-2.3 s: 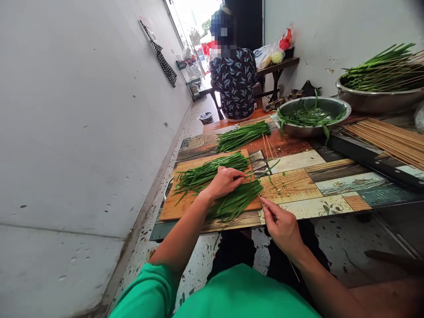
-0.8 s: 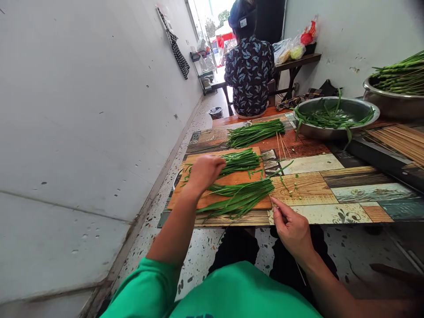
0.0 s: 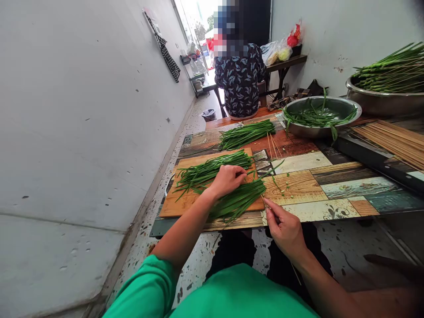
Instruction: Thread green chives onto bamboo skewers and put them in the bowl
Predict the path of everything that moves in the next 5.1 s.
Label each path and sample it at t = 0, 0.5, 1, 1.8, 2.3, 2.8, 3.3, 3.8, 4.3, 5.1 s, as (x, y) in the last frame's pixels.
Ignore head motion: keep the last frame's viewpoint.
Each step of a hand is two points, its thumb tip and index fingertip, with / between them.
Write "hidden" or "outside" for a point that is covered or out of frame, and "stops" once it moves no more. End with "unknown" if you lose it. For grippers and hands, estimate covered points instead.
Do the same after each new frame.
left hand: (245, 175)/(247, 177) (246, 177)/(249, 178) (245, 176)/(249, 176) (249, 177)/(252, 176) (233, 169)/(241, 169) (239, 170)/(240, 172) (243, 175)/(244, 179) (243, 173)/(244, 177) (246, 176)/(249, 178) (244, 175)/(247, 175)

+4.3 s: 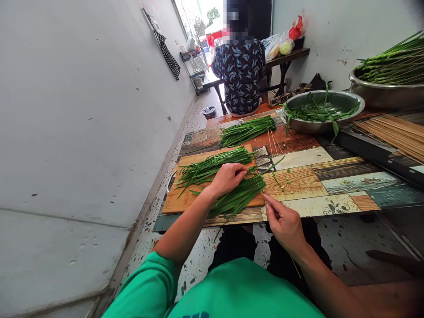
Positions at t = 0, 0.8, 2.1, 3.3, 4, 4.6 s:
left hand: (246, 172)/(249, 174) (244, 171)/(247, 171) (219, 155)/(217, 157) (243, 168)/(244, 169) (249, 172)/(250, 172) (249, 172)/(251, 171)

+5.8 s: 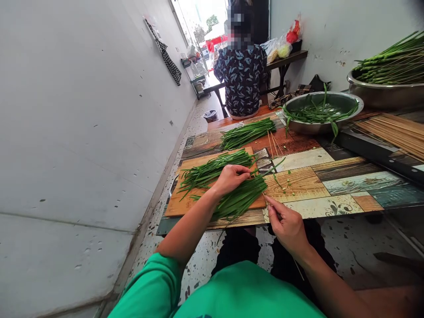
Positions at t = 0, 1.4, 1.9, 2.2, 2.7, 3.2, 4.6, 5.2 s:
left hand: (250, 174)/(252, 173) (262, 185)/(258, 192) (246, 171)/(244, 172) (227, 176)/(227, 177) (235, 176)/(238, 177) (247, 175)/(247, 176) (237, 163)/(238, 160) (240, 165)/(242, 164)

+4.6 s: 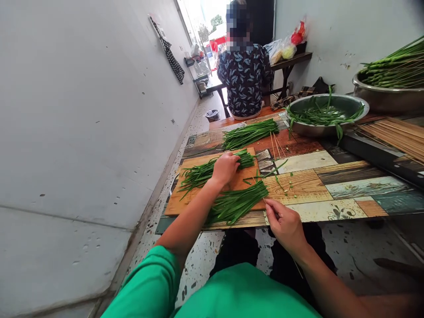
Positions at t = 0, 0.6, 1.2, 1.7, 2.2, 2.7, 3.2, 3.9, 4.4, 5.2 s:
long green chive stalk: hidden hidden (242, 177) (243, 177) (244, 176) (245, 177) (248, 179) (242, 185) (253, 182) hidden
left hand: (239, 163)/(240, 160) (242, 166)/(244, 165) (246, 173)/(248, 174) (247, 173)/(250, 174) (248, 174)/(249, 174) (248, 174)/(250, 174) (251, 178)/(253, 178) (236, 186)/(237, 190) (257, 185)/(261, 184) (196, 176)/(196, 174)

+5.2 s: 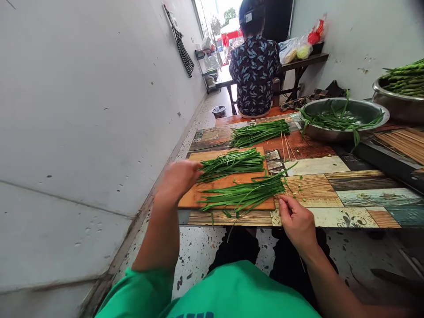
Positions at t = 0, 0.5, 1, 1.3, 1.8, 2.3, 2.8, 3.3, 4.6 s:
row of green chives: (248, 193) (252, 193) (256, 192) stops
left hand: (205, 171)/(204, 169) (253, 171)/(253, 171) (265, 172)/(267, 164) (267, 168)/(268, 166) (264, 168)/(269, 169) (268, 165)/(273, 161) (266, 164)/(268, 164) (271, 170)/(270, 169) (271, 172)/(271, 172)

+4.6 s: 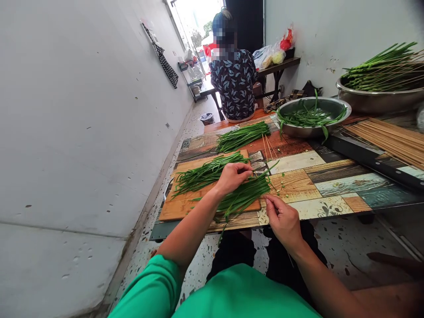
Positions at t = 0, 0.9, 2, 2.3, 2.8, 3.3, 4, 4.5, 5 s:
left hand: (253, 173)/(254, 172) (246, 171)/(248, 173) (252, 174)/(254, 175) (237, 172)/(238, 172) (236, 172)/(235, 171) (240, 170)/(241, 171) (247, 172)/(252, 170) (236, 171)/(239, 170) (238, 170)/(235, 174)

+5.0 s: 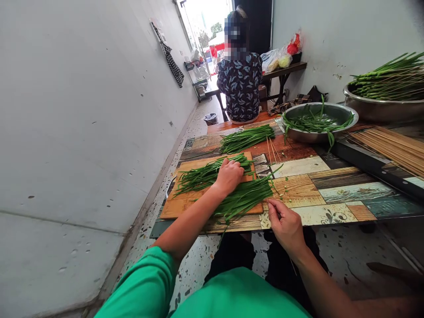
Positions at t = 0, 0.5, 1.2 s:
left hand: (241, 171)/(238, 175) (241, 168)/(239, 171) (246, 169)/(249, 171)

